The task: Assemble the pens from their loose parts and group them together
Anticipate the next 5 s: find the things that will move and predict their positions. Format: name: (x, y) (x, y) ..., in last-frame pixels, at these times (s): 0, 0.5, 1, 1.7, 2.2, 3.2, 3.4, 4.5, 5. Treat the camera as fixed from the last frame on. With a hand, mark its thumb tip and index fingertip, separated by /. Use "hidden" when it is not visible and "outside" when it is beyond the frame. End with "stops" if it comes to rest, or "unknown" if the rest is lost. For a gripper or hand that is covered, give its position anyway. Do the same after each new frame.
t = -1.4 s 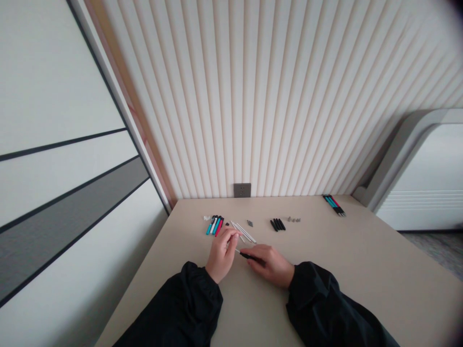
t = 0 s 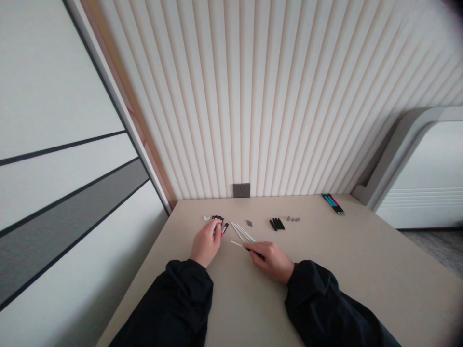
black pen grip section: (256, 253) (259, 246) (261, 245) (263, 244) (263, 244) (276, 240) (277, 241) (280, 247) (280, 247)
white ink refill: (239, 245) (245, 236) (247, 235) (249, 235) (249, 236) (265, 230) (264, 233) hidden hidden
red pen barrel with clip: (225, 228) (227, 232) (224, 226) (227, 231) (226, 236) (225, 243) (225, 243) hidden hidden
left hand: (222, 226)/(224, 225) (224, 233)/(225, 235) (226, 226)/(219, 213) (226, 227)/(228, 228) (228, 241)/(231, 230) (197, 227)/(206, 218) (197, 226)/(205, 217) (238, 240)/(238, 240) (238, 242)/(241, 238)
right hand: (253, 254)/(241, 248) (256, 247)/(246, 239) (257, 245)/(247, 237) (258, 243)/(249, 236) (257, 244)/(250, 237) (275, 240)/(267, 233) (276, 244)/(267, 237) (250, 241)/(244, 234) (247, 241)/(243, 239)

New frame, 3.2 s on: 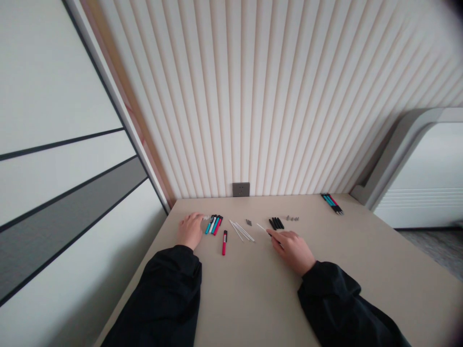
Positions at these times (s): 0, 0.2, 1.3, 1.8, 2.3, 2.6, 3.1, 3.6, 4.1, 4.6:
red pen barrel with clip: (224, 242) (224, 242) hidden hidden (228, 245) (234, 243) (241, 239) (242, 240) (240, 238) (232, 237)
small white pen clicker piece: hidden hidden (240, 238) (241, 238) (249, 238) (252, 231) (252, 234) (251, 234) hidden hidden
left hand: (196, 226)/(205, 217) (196, 225)/(204, 216) (237, 240)/(237, 239) (237, 241)/(240, 238) (225, 243)/(233, 242) (233, 243)/(234, 244) (240, 244)/(241, 242) (240, 244)/(242, 243) (238, 242)/(241, 240) (231, 238)/(237, 231)
right hand: (275, 239)/(267, 232) (276, 243)/(267, 237) (250, 240)/(243, 233) (246, 240)/(242, 239) (253, 241)/(249, 240) (257, 236)/(251, 234) (254, 238)/(251, 230) (254, 238)/(252, 232) (259, 234)/(253, 231) (268, 238)/(265, 235)

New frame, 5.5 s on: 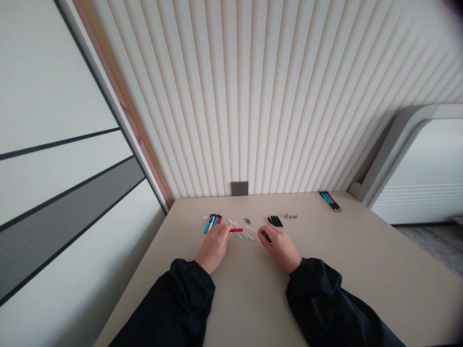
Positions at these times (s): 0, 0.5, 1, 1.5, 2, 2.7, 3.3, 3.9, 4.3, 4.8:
black pen grip section: (267, 238) (264, 239) (262, 239) (261, 239) (260, 239) (258, 231) (255, 236) stops
red pen barrel with clip: (234, 230) (235, 230) (236, 233) (242, 240) (242, 240) (241, 236) stops
left hand: (230, 234)/(235, 230) (230, 234)/(236, 230) (232, 236)/(238, 233) (238, 241)/(242, 240) (238, 242)/(243, 240) (237, 241)/(242, 236) (236, 241)/(241, 237) (236, 240)/(238, 234) (237, 243)/(236, 230) (237, 240)/(236, 237)
right hand: (260, 235)/(259, 238) (258, 237)/(257, 240) (257, 237)/(256, 241) (255, 240)/(252, 243) (253, 241)/(255, 240) (257, 235)/(256, 225) (257, 232)/(256, 239) (258, 234)/(255, 236) (260, 231)/(263, 254) (257, 234)/(257, 246)

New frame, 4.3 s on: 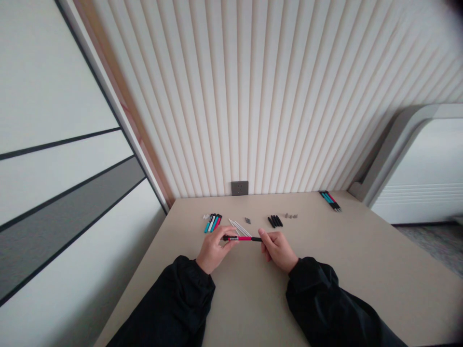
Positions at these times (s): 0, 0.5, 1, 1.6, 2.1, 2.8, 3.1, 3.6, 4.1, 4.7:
left hand: (237, 242)/(236, 230) (236, 240)/(236, 237) (238, 242)/(238, 241) (236, 239)/(236, 238) (235, 238)/(235, 236) (232, 233)/(233, 233) stops
right hand: (260, 230)/(263, 254) (257, 233)/(256, 245) (260, 231)/(263, 255) (260, 231)/(262, 247) (258, 234)/(257, 238) (261, 230)/(259, 238) (262, 228)/(265, 250) (260, 233)/(259, 244) (258, 234)/(258, 242) (260, 232)/(260, 248)

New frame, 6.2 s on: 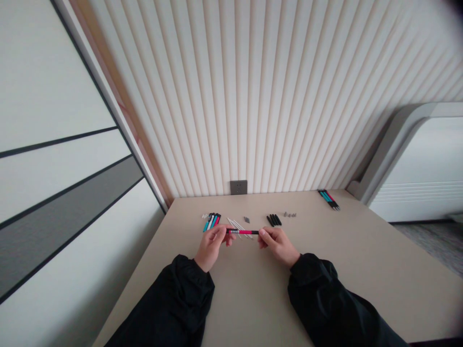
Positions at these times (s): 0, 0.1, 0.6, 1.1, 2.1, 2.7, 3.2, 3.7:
right hand: (260, 230)/(259, 244) (260, 230)/(259, 243) (263, 236)/(261, 244) (274, 218)/(272, 221) (279, 216)/(279, 216) (268, 226)/(267, 226) (265, 227)/(264, 232) (264, 231)/(261, 228)

